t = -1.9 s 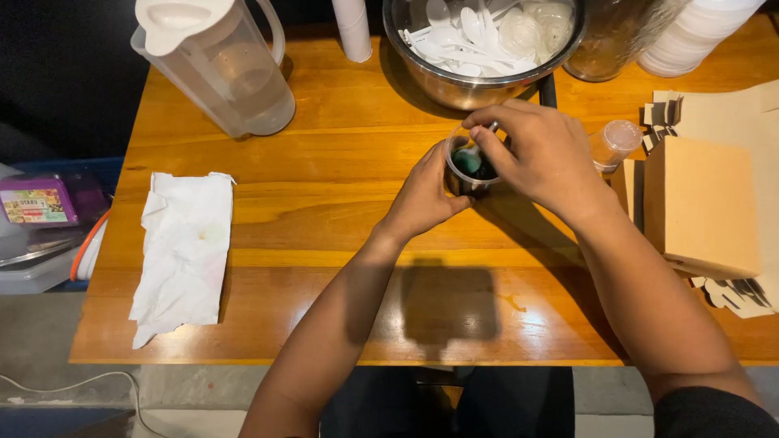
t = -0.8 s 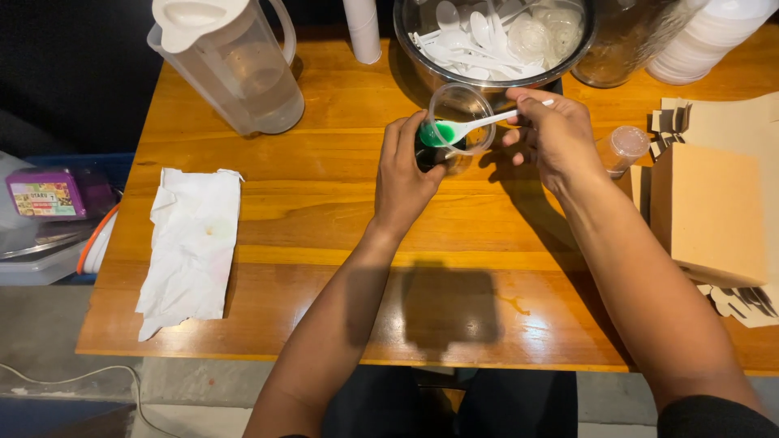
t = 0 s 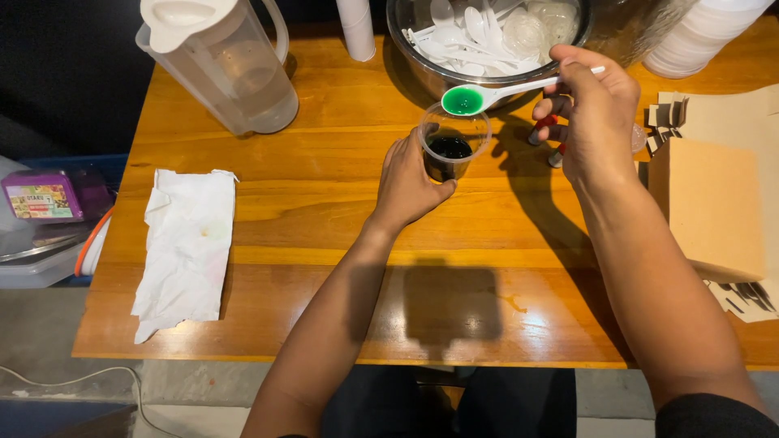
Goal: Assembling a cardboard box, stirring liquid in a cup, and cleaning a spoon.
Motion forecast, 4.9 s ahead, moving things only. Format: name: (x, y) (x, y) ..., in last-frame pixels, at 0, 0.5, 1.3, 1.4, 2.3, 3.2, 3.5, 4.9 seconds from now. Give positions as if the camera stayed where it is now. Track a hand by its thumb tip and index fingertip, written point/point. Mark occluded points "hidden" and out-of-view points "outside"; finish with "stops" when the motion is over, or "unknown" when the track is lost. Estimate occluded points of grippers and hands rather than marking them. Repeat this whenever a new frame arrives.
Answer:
white plastic spoon: (511, 89) (524, 84) (512, 99) (504, 101) (497, 105) (482, 140) stops
left hand: (452, 182)/(436, 129) (455, 181)/(439, 130) (456, 181)/(436, 128) (455, 183)/(438, 130) (450, 184)/(443, 134) (450, 187)/(445, 125) (457, 185)/(450, 127) (460, 184)/(451, 134)
right hand: (566, 70)/(554, 53) (586, 50)/(571, 42) (554, 81)/(537, 70) (537, 82)/(523, 69) (522, 86)/(507, 78) (481, 118)/(478, 119) (487, 113)/(479, 108) (489, 113)/(478, 108)

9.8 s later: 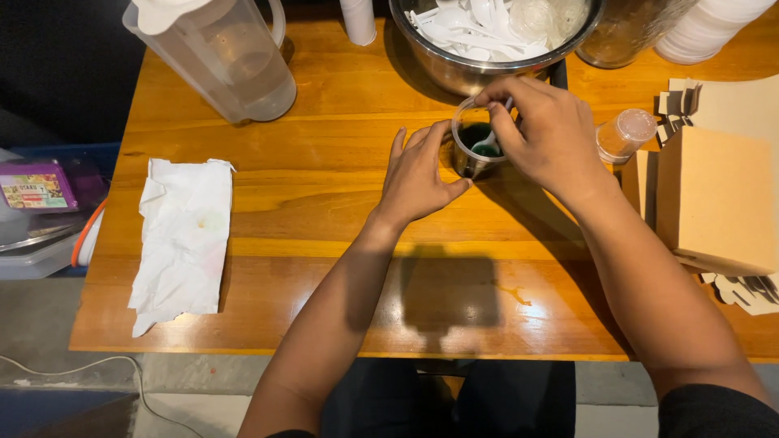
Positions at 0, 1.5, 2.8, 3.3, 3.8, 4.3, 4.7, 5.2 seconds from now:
white plastic spoon: (492, 135) (485, 137) (489, 133) (484, 133) (495, 145) (495, 138) (490, 116) (497, 134)
left hand: (470, 183)/(455, 127) (466, 183)/(464, 127) (475, 187)/(462, 133) (468, 185)/(465, 128) (478, 191)/(463, 131) (471, 189)/(467, 127) (468, 180)/(474, 116) (478, 183)/(473, 112)
right hand: (496, 104)/(484, 103) (480, 113)/(474, 107) (483, 107)/(485, 100) (478, 105)/(479, 97) (487, 109)/(482, 111) (487, 105)/(486, 104) (493, 111)/(480, 104) (506, 113)/(492, 106)

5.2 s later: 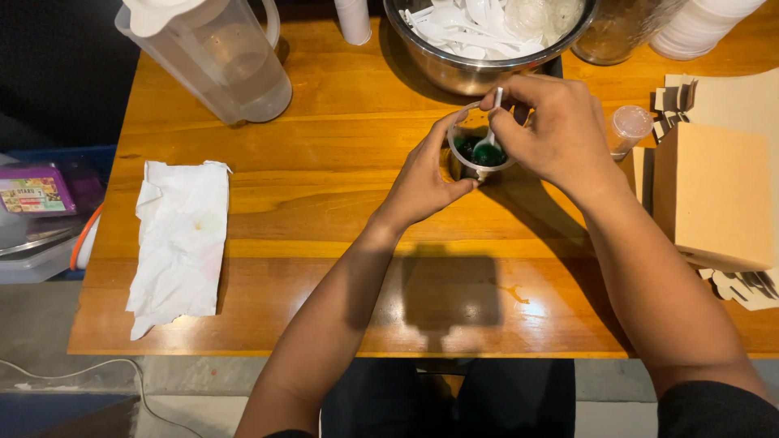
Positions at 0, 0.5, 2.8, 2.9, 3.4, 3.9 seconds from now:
clear plastic cup of green liquid: (477, 146) (491, 141) (524, 186) (524, 186) hidden hidden
white plastic spoon: (492, 133) (500, 116) (500, 116) (500, 116) hidden hidden
brown cardboard box with locking tabs: hidden hidden outside outside (337, 146) (477, 160)
left hand: (474, 182)/(467, 111) (478, 184)/(465, 123) outside unknown
right hand: (500, 111)/(486, 104) (521, 109)/(545, 37) outside outside (592, 163)/(568, 208) (557, 56)/(511, 26)

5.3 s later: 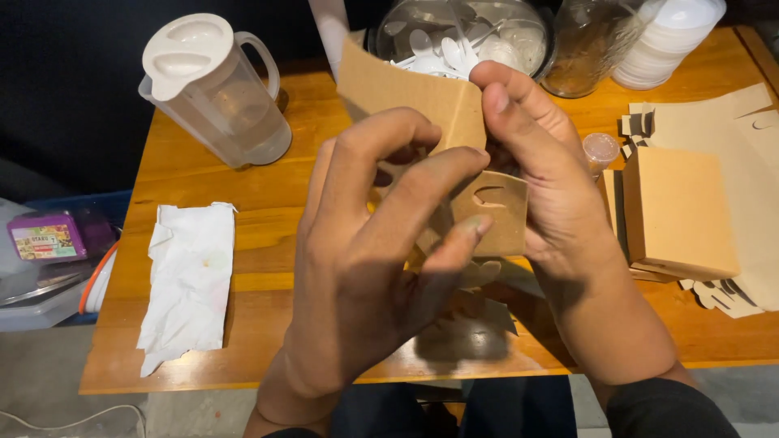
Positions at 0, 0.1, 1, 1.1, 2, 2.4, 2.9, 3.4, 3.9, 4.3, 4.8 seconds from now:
brown cardboard box with locking tabs: (453, 164) (460, 164) (504, 160) (500, 155) (491, 143) (493, 143) (505, 142) (484, 149) (480, 144) (436, 154) (426, 167)
left hand: (477, 206)/(476, 157) (474, 200)/(475, 157) (418, 144)/(420, 144) (415, 150)/(416, 151) (419, 134)/(416, 134) (428, 134)/(424, 131) (456, 163)/(454, 144) (485, 202)/(443, 75) (396, 157)/(400, 81) (314, 141)/(311, 56) (393, 134)/(393, 157)
right hand: (495, 93)/(484, 77) (503, 105)/(489, 83) (496, 153)/(526, 150) (487, 144)/(513, 143) (474, 153)/(537, 88) (467, 145)/(531, 92) (500, 151)/(582, 84) (497, 156)/(551, 109) (533, 164)/(661, 50) (602, 47)/(604, 49) (513, 126)/(511, 114)

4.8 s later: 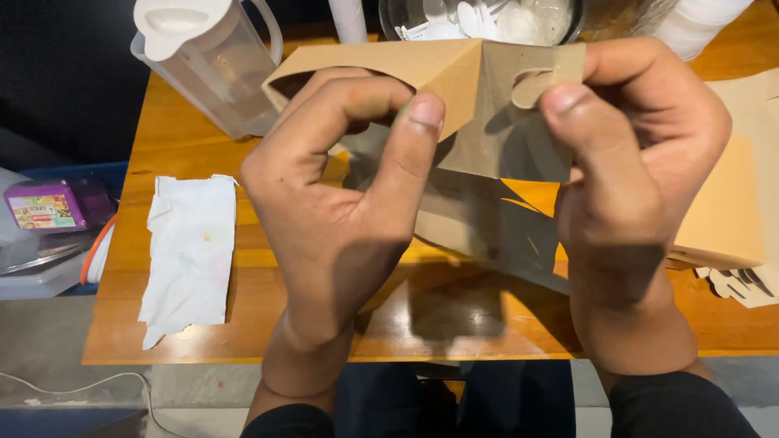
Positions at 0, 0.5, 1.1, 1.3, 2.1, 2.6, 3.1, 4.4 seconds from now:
brown cardboard box with locking tabs: (456, 140) (358, 109) (356, 108) (354, 107) (366, 97) (391, 71) (451, 45) (481, 56)
left hand: (427, 97)/(424, 126) (483, 130)/(469, 143) (472, 127)/(455, 154) (467, 124)/(430, 177) (477, 125)/(459, 137) (488, 109)/(470, 109) (468, 98)/(433, 68) (513, 140)/(517, 111)
right hand: (559, 95)/(555, 81) (533, 108)/(517, 82) (532, 96)/(509, 83) (527, 99)/(504, 71) (508, 94)/(519, 98) (513, 88)/(534, 79) (482, 118)/(478, 65) (577, 83)/(623, 79)

